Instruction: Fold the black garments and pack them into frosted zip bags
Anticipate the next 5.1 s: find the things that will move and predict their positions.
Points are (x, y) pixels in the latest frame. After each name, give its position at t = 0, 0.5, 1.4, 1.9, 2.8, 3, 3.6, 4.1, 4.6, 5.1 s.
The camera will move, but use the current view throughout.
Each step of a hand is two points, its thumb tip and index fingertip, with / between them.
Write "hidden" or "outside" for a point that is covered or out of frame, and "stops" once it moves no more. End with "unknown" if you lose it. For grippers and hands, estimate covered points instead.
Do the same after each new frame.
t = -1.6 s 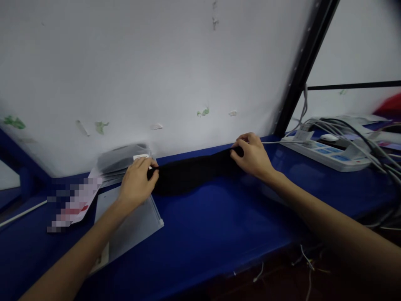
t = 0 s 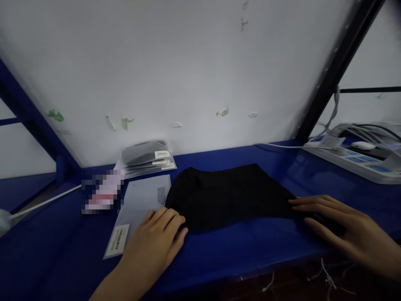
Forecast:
black garment: (227, 196) (227, 197) (233, 203) (226, 194) (221, 196) (222, 197) (220, 197) (222, 197) (222, 197) (225, 204)
left hand: (184, 226)/(186, 223) (183, 226)/(184, 224) (204, 190)/(206, 187) (198, 162)/(199, 159) (199, 174)/(200, 171) (199, 174)/(200, 172) (198, 175)/(199, 172) (199, 175)/(200, 173) (199, 175)/(199, 172) (193, 169)/(194, 170)
right hand: (305, 221)/(291, 211) (305, 221)/(291, 211) (272, 190)/(264, 181) (252, 158)/(249, 157) (236, 166)/(233, 164) (237, 167)/(233, 164) (236, 168)/(234, 162) (237, 168)/(234, 162) (237, 168)/(235, 165) (243, 159)/(239, 156)

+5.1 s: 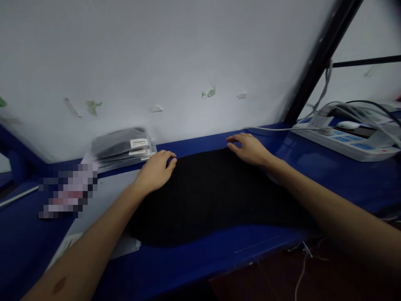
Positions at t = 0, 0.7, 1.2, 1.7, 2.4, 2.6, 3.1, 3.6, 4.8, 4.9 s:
black garment: (210, 194) (206, 185) (206, 185) (206, 184) (208, 186) (208, 185) (209, 184) (204, 186) (192, 174) (194, 175)
left hand: (175, 159)/(177, 160) (173, 153)/(172, 154) (178, 167)/(178, 167) (178, 167)/(178, 167) (184, 170)/(182, 168) (184, 171)/(183, 168) (188, 169)/(187, 168) (170, 248)/(176, 246) (159, 159)/(160, 160) (164, 166)/(162, 167)
right hand: (229, 145)/(225, 143) (234, 139)/(236, 142) (228, 149)/(229, 152) (228, 152)/(228, 152) (227, 152)/(226, 151) (227, 151)/(226, 151) (228, 148)/(227, 151) (283, 225)/(271, 211) (227, 147)/(223, 148) (224, 153)/(221, 154)

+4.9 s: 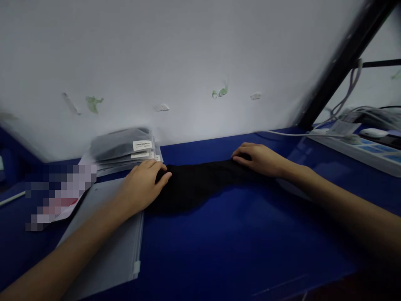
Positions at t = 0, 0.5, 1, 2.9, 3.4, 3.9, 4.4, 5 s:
black garment: (200, 182) (204, 181) (204, 180) (225, 175) (225, 175) (196, 179) (213, 186) (235, 182)
left hand: (168, 172)/(166, 172) (162, 173)/(164, 171) (161, 168)/(162, 170) (238, 230)/(231, 205) (244, 234)/(230, 207) (249, 242)/(236, 217) (273, 293)/(247, 249) (175, 193)/(163, 189)
right hand: (234, 159)/(231, 160) (244, 160)/(241, 160) (247, 158)/(244, 159) unknown

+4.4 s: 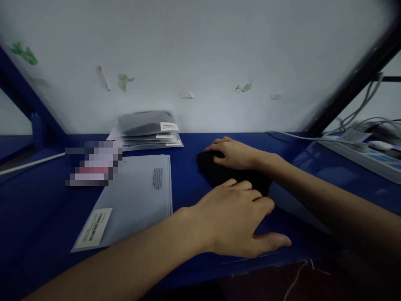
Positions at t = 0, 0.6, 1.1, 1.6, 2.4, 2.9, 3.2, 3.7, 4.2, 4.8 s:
black garment: (229, 171) (248, 172) (249, 178) (250, 180) (224, 177) (215, 178) (218, 181) (219, 175) (221, 168) (214, 163)
frosted zip bag: (130, 196) (143, 188) (188, 164) (192, 155) (191, 155) (193, 151) (198, 148) (212, 147) stops
left hand: (293, 248)/(266, 219) (197, 171)/(183, 168) (205, 178)/(210, 171) (196, 166)/(197, 164) (201, 167)/(204, 170) (198, 149)/(197, 152) (205, 146)/(204, 149) (202, 160)/(205, 157) (206, 164)/(206, 165) (206, 166)/(206, 166)
right hand: (214, 157)/(203, 152) (244, 151)/(242, 151) (246, 156)/(242, 158) (243, 156)/(239, 153) (224, 151)/(214, 143) (207, 173)/(203, 171) (207, 176)/(201, 180) (215, 163)/(205, 163) (223, 151)/(217, 155) (216, 164)/(207, 163)

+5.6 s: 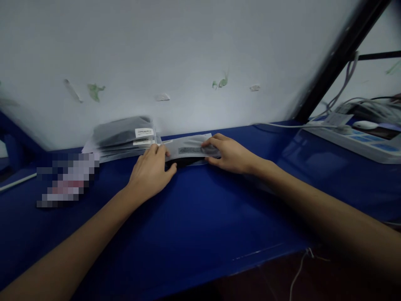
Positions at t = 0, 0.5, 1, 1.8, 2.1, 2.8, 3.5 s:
black garment: (189, 161) (192, 163) (199, 158) hidden hidden hidden hidden
frosted zip bag: (188, 148) (190, 152) (194, 150) (194, 147) (188, 147) (182, 194) (168, 202)
left hand: (175, 164)/(169, 157) (171, 165)/(173, 160) (175, 171)/(182, 159) (183, 163)/(185, 168) (180, 156)/(182, 161) (215, 190)/(206, 176) (200, 182)/(193, 161)
right hand: (208, 159)/(201, 148) (214, 155)/(205, 149) (219, 150)/(210, 146) (188, 169)/(189, 165) (194, 157)/(195, 156) (208, 155)/(203, 153) (209, 154)/(209, 148)

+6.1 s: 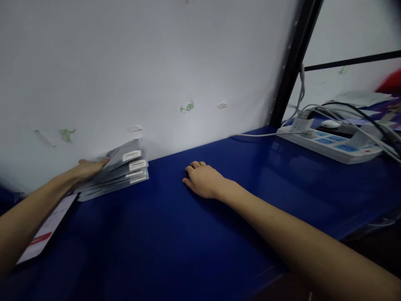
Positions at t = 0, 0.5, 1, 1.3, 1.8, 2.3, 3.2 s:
frosted zip bag: hidden hidden (203, 134) (203, 134) (203, 134) (206, 135) (153, 211)
right hand: (184, 180)/(188, 174) (184, 180)/(188, 174) (189, 176)/(193, 171) (189, 178)/(193, 172) (191, 174)/(195, 173) (226, 143)/(232, 130) (160, 196)/(162, 195)

